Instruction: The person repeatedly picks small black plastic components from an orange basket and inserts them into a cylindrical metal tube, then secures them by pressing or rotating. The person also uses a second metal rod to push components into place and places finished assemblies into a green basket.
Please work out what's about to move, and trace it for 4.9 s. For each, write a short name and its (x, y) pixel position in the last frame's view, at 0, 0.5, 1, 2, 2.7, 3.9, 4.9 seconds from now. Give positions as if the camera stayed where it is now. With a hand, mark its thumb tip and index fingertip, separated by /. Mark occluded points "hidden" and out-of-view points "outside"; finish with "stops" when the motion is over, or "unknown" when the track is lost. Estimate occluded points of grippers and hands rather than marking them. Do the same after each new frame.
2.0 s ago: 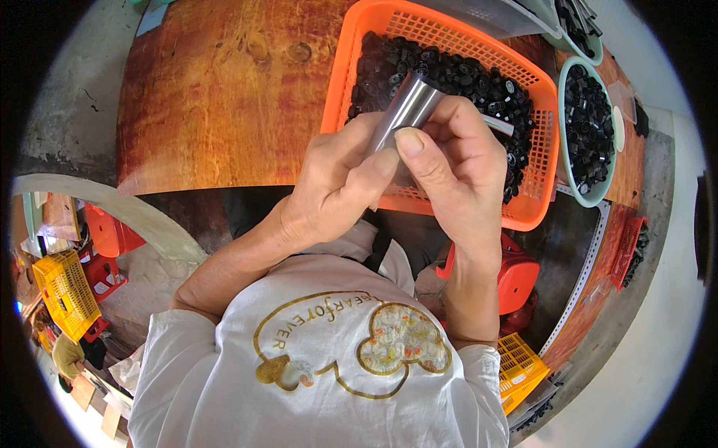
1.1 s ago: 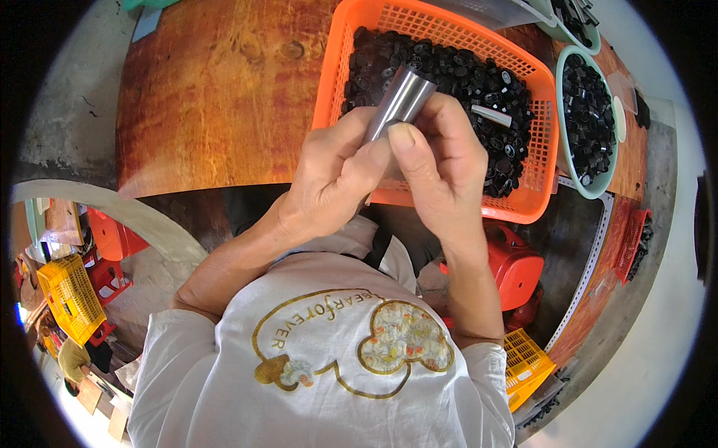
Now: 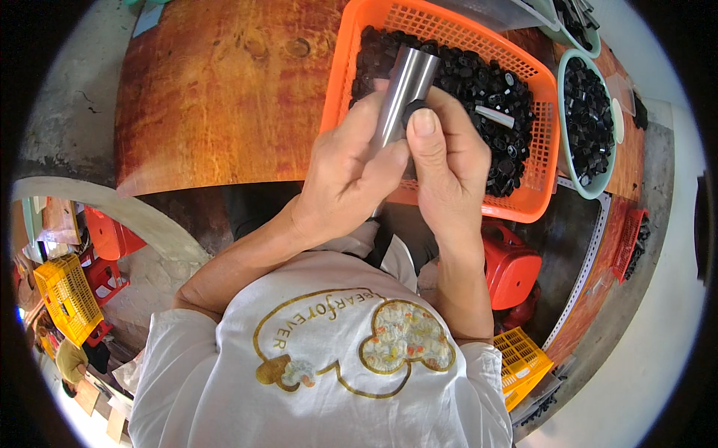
steel tube with side opening: (395, 118) (396, 120) (408, 117) (422, 118) (391, 134) (402, 125) (379, 122)
black oval plastic button: (413, 112) (409, 111) (423, 106) (427, 119) (393, 149) hidden (396, 144)
left hand: (398, 146)/(407, 98) (397, 146)/(404, 95) (419, 141)/(397, 75) (414, 158)/(407, 79) (411, 177)/(421, 102) (427, 161)/(428, 110) (383, 151)/(394, 100)
right hand: (419, 109)/(402, 90) (424, 101)/(387, 87) (436, 107)/(399, 105) (435, 121)/(412, 102) (385, 158)/(384, 129) (393, 153)/(396, 118) (390, 155)/(384, 124)

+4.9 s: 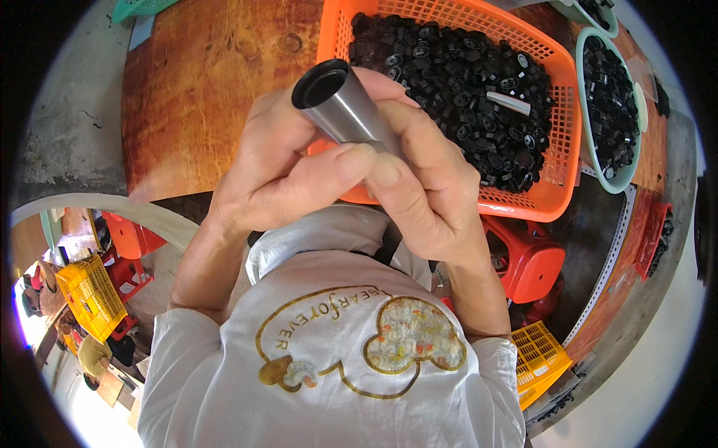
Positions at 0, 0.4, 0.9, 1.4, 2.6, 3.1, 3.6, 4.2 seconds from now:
steel tube with side opening: (359, 123) (354, 127) (349, 121) (355, 133) (353, 128) (360, 130) (362, 117) (369, 84)
black oval plastic button: (378, 148) (366, 146) (358, 140) (366, 157) hidden hidden hidden (379, 91)
left hand: (358, 160)/(382, 94) (354, 157)/(377, 100) (398, 165)/(396, 79) (384, 181)/(386, 84) (409, 200)/(395, 78) (401, 200)/(402, 84) (393, 169)/(392, 93) (333, 44)/(380, 56)
right hand: (369, 162)/(366, 125) (358, 160)/(355, 132) (349, 156)/(348, 111) (353, 167)/(352, 125) (354, 162)/(352, 119) (356, 163)/(353, 107) (360, 151)/(352, 102) (378, 95)/(350, 83)

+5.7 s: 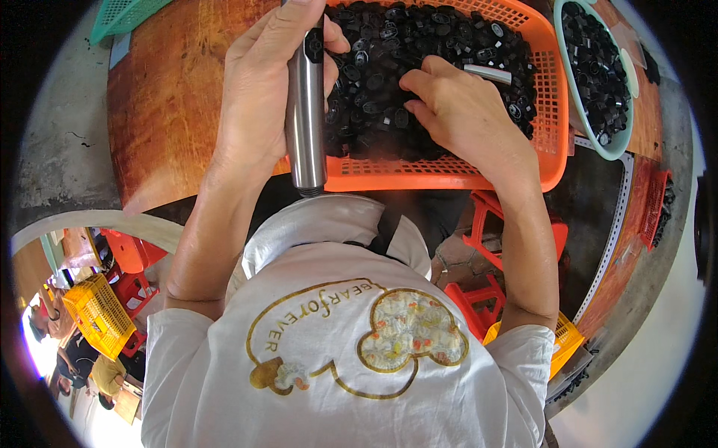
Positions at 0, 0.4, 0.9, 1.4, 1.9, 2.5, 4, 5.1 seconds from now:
steel tube with side opening: (306, 95) (313, 96) (340, 100) (338, 105) (332, 98) (334, 95) (345, 101) (345, 87)
black oval plastic button: hidden hidden (357, 69) (348, 70) (339, 90) (350, 93) (366, 104) (366, 101)
left hand: outside/(334, 33) outside/(338, 36) (288, 8)/(358, 43) (309, 5)/(361, 44) (257, 20)/(359, 65) (227, 39)/(360, 71) (314, 57)/(340, 14) (389, 104)/(372, 34)
right hand: (420, 101)/(417, 86) (417, 88)/(422, 81) (379, 75)/(369, 94) (348, 74)/(360, 90) (343, 83)/(350, 72) (354, 97)/(328, 75) (371, 92)/(333, 83) (375, 114)/(345, 95)

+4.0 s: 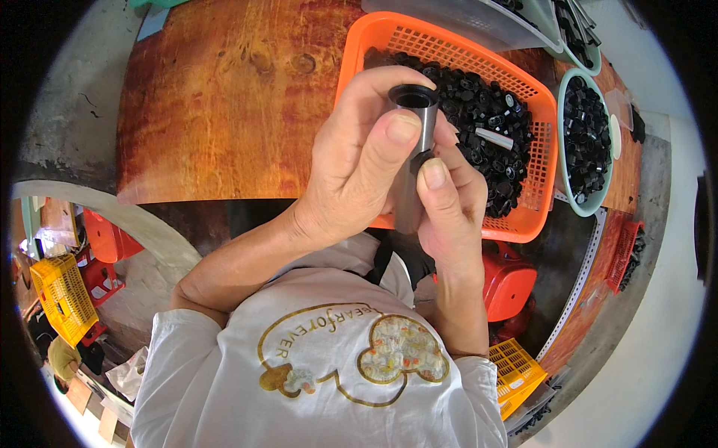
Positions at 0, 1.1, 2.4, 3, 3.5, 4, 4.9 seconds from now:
steel tube with side opening: (412, 159) (412, 147) (393, 134) (360, 149) (374, 179) (384, 189) (369, 164)
black oval plastic button: (422, 164) (422, 161) hidden (368, 128) (378, 183) (390, 185) hidden
left hand: (413, 125)/(423, 84) (453, 175)/(439, 107) (415, 107)/(416, 100) (363, 78)/(417, 120) (387, 154)/(416, 143) (410, 155)/(417, 148) (411, 126)/(408, 121)
right hand: (436, 159)/(390, 134) (437, 177)/(399, 148) (381, 166)/(379, 121) (509, 130)/(502, 121) (513, 145)/(505, 106) (574, 129)/(569, 125) (546, 123)/(554, 111)

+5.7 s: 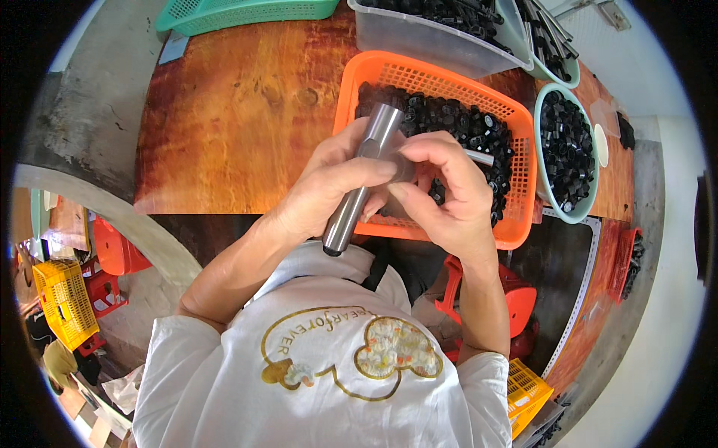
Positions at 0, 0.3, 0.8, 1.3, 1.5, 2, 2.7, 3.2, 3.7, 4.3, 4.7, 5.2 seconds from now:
steel tube with side opening: (362, 179) (373, 197) (377, 212) (383, 213) (384, 214) (385, 218) (387, 215) (384, 213) (388, 202) (391, 200) (397, 202) (386, 229)
black oval plastic button: (369, 151) (380, 194) (386, 221) (391, 230) hidden hidden hidden hidden hidden hidden hidden (390, 237)
round black end cap: (401, 168) (442, 153) (444, 184) (440, 189) (445, 195) (442, 201) (443, 198) (440, 196) (447, 181) (446, 182) (447, 187) (447, 204)
left hand: (390, 162)/(401, 143) (380, 153)/(400, 166) (388, 212)/(412, 188) (394, 220)/(419, 193) (395, 222)/(420, 192) (397, 232)/(427, 198) (408, 237)/(432, 187) (404, 235)/(426, 196) (418, 232)/(420, 181) (422, 226)/(421, 178) (420, 233)/(426, 174) (406, 214)/(428, 231)
right hand: (399, 185)/(409, 152) (429, 175)/(435, 135) (451, 208)/(443, 160) (456, 211)/(442, 161) (459, 215)/(447, 164) (450, 230)/(440, 172) (443, 235)/(433, 166) (444, 228)/(431, 166) (446, 208)/(444, 151) (442, 203)/(443, 161) (440, 212)/(443, 164) (444, 236)/(437, 178)

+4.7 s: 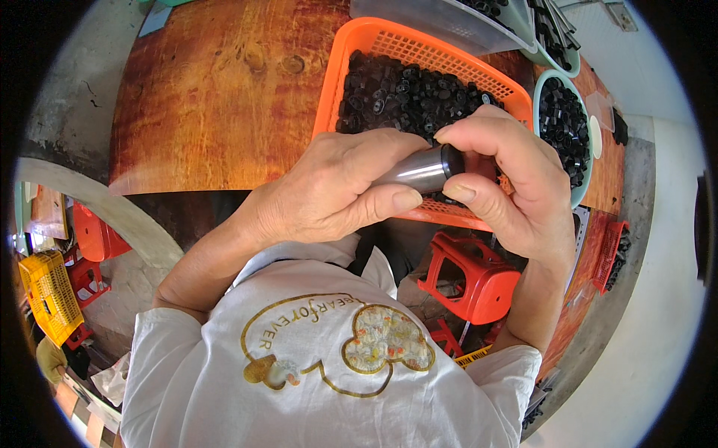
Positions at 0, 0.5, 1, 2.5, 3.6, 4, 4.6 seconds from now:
steel tube with side opening: (393, 177) (380, 208) (403, 195) (375, 158) (378, 158) (387, 167) (390, 174)
black oval plastic button: hidden (384, 217) hidden hidden (381, 167) (393, 177) (394, 187)
round black end cap: (452, 162) (453, 181) (461, 176) (437, 135) (439, 120) (446, 135) (451, 152)
left hand: (419, 213)/(425, 147) (407, 191)/(426, 210) (415, 194)/(430, 192) (406, 190)/(411, 134) (411, 197)/(423, 143) (400, 190)/(413, 141) (403, 191)/(420, 148)
right hand: (443, 190)/(447, 136) (449, 217)/(442, 151) (457, 198)/(451, 142) (446, 143)/(434, 124) (434, 171)/(431, 90) (449, 151)/(439, 103) (444, 183)/(448, 131)

